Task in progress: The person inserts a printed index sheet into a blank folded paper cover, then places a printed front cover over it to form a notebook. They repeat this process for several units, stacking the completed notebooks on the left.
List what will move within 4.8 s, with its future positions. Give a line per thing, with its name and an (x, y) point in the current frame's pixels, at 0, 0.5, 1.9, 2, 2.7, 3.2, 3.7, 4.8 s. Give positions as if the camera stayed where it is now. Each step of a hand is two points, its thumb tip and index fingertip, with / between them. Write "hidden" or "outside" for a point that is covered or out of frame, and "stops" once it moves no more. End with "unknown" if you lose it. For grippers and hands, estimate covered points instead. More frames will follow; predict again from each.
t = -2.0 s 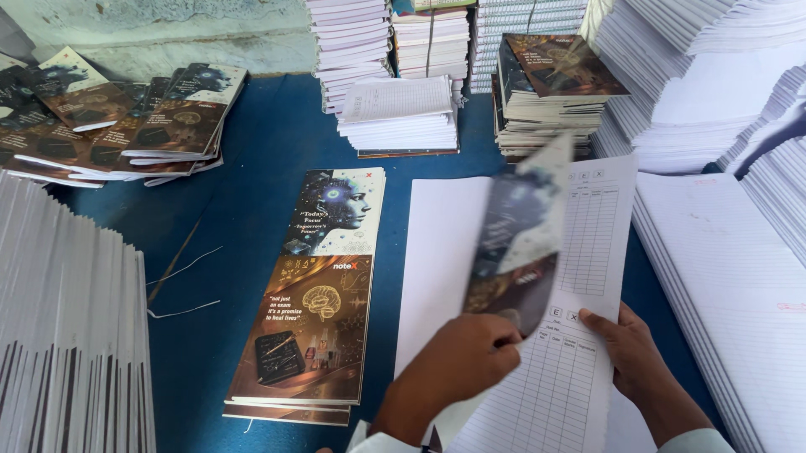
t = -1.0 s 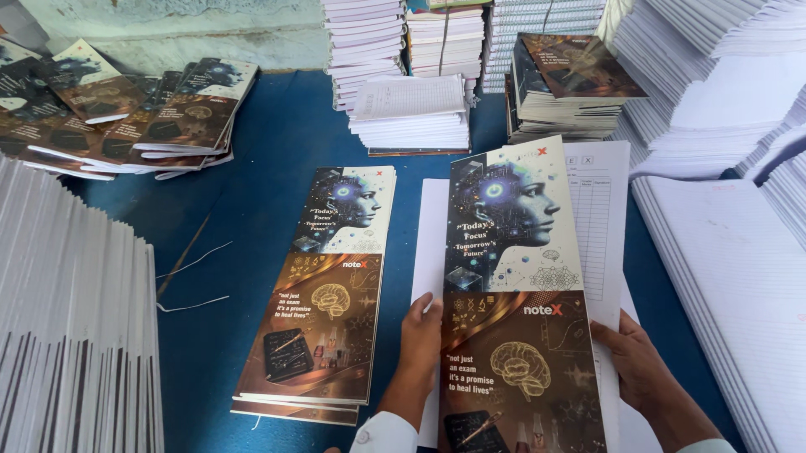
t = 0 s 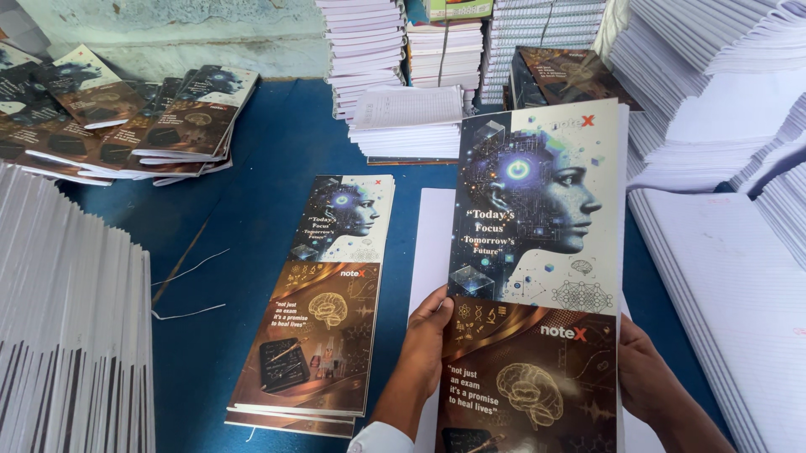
printed noteX notebook cover: (534, 305) (534, 305) (543, 308) (542, 309) (541, 307) (547, 309) (543, 315) (557, 309)
folded page bundle with index sheet: (622, 271) (625, 245) hidden hidden hidden hidden hidden hidden
left hand: (448, 299)/(464, 284) (448, 298)/(464, 285) (463, 299)/(473, 285) (466, 300)/(475, 285) (477, 306)/(480, 307) (481, 307)/(486, 309) (478, 310)/(486, 311) (484, 342)/(488, 313)
right hand: (590, 338)/(575, 316) (590, 340)/(576, 311) (589, 343)/(579, 330) (589, 341)/(579, 330) (588, 339)/(577, 329) (608, 323)/(601, 299) (607, 308)/(604, 284) (619, 308)/(616, 273)

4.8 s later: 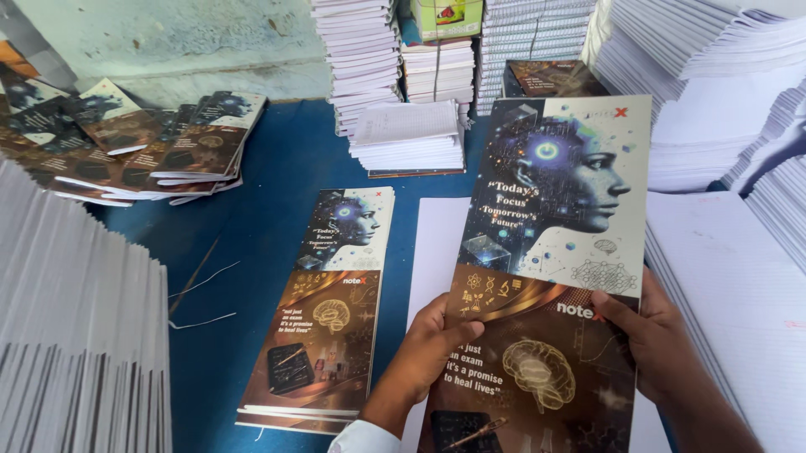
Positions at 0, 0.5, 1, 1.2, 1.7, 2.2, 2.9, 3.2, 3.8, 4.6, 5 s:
printed noteX notebook cover: (544, 296) (486, 284) (269, 249) (71, 247) outside outside outside outside outside outside outside
left hand: (477, 326)/(482, 302) (393, 341)/(390, 278) (1, 338)/(47, 226) outside outside outside outside outside outside outside outside
right hand: (600, 293)/(599, 263) (558, 286)/(550, 244) (329, 274)/(321, 190) (56, 339)/(62, 209) outside outside outside outside outside outside (200, 304)/(288, 238)

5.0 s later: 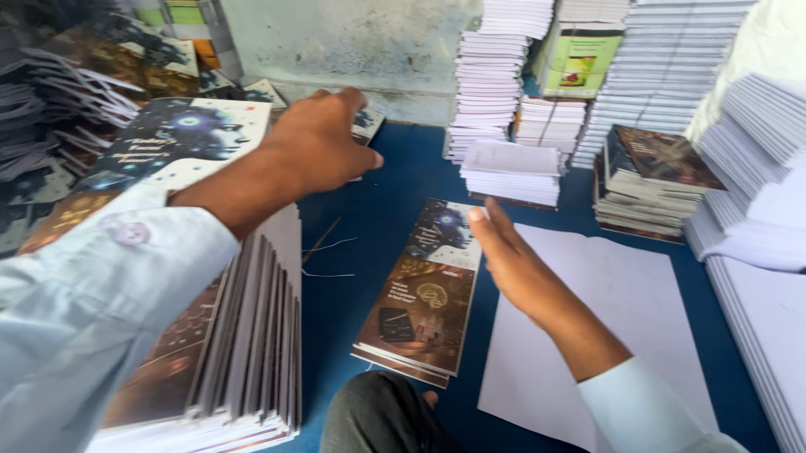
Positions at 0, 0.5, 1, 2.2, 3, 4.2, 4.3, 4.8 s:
white index sheet: (598, 321) (598, 321) (598, 321) (595, 348) (601, 346) (599, 349) (598, 347) (592, 346)
left hand: (374, 164)/(353, 111) (540, 232)/(522, 191) (543, 321)/(532, 298) (519, 362)/(515, 365) (541, 364)/(533, 361) (536, 347)/(525, 358) (532, 343)/(522, 352) (523, 344)/(515, 353)
right hand: (477, 213)/(489, 201) (600, 281)/(609, 273) (610, 346)/(606, 332) (554, 419)/(561, 395) (558, 406)/(553, 406) (567, 405)/(571, 405) (577, 401)/(577, 401) (669, 381)/(668, 378)

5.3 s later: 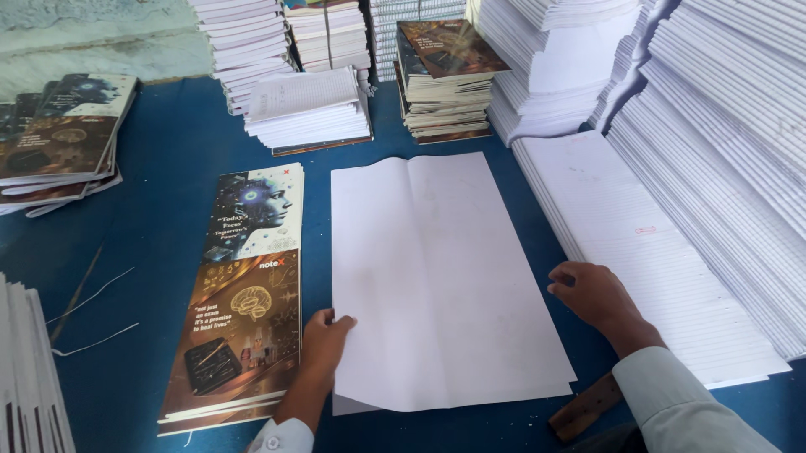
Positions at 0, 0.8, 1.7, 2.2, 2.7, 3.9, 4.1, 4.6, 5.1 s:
white index sheet: (435, 277) (423, 277) (421, 279) (415, 281) (408, 278) (400, 255) (412, 266) (423, 264) (416, 257)
folded bundle of ruled pages: (626, 245) (622, 241) (619, 255) (597, 264) (588, 255) (456, 277) (471, 276) (475, 251) (476, 230)
left hand: (354, 318)/(342, 312) (325, 305)/(321, 299) (319, 304)/(311, 293) (321, 302)/(313, 294) (318, 287)/(315, 274) (392, 272)/(400, 268) (371, 285)/(365, 276) (378, 286)/(378, 295) (366, 282)/(365, 265)
right hand: (554, 287)/(558, 278) (593, 284)/(604, 269) (608, 274)/(670, 281) (612, 273)/(650, 285) (617, 247)/(622, 233) (463, 265)/(466, 258) stops

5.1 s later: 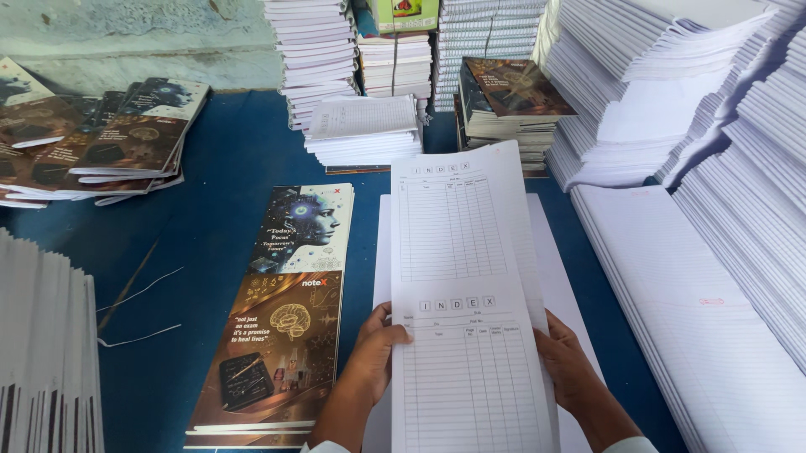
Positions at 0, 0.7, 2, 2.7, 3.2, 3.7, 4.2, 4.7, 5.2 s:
left hand: (411, 330)/(409, 307) (394, 287)/(408, 282) (387, 284)/(409, 287) (404, 292)/(415, 299) (419, 296)/(420, 299) (421, 297)/(426, 296) (398, 286)/(396, 290) (417, 294)/(424, 287) (432, 302)/(436, 296)
right hand: (521, 323)/(513, 314) (525, 321)/(515, 310) (521, 326)/(511, 311) (516, 332)/(503, 318) (509, 338)/(500, 323) (518, 311)/(509, 325) (503, 320)/(508, 334) (510, 322)/(518, 317) (514, 323)/(516, 308)

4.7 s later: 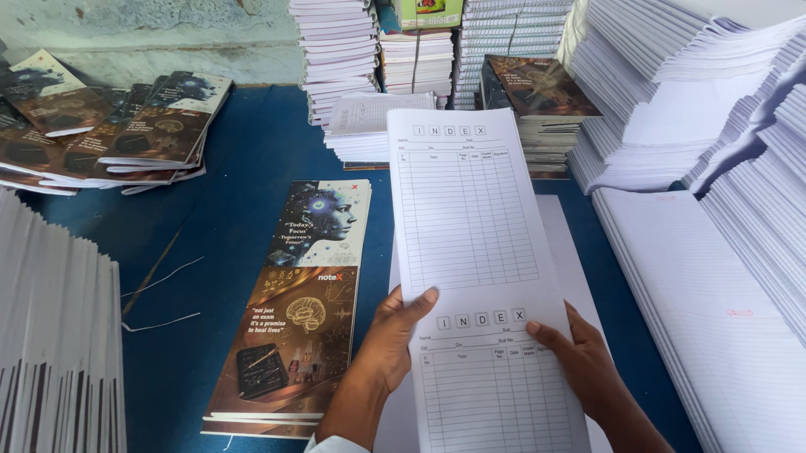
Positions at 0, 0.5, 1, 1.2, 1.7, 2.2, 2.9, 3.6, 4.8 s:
white index sheet: (479, 306) (494, 310) (496, 310) (506, 303) (508, 307) (512, 311) (515, 314) (519, 318) (569, 327)
printed noteX notebook cover: (298, 293) (298, 293) (298, 293) (298, 293) (298, 293) (298, 293) (303, 289) (333, 268) (500, 312)
left hand: (437, 290)/(443, 284) (453, 298)/(456, 293) (448, 296)/(453, 292) (457, 310)/(458, 295) (460, 319)/(459, 299) (362, 331)/(314, 298) (337, 321)/(328, 337) (367, 301)/(365, 295) (503, 407)/(504, 406)
right hand: (530, 322)/(537, 317) (535, 323)/(536, 308) (525, 321)/(530, 313) (541, 317)/(542, 309) (539, 320)/(545, 309) (541, 324)/(540, 312) (541, 324)/(546, 314) (546, 326)/(550, 314) (552, 334)/(551, 324)

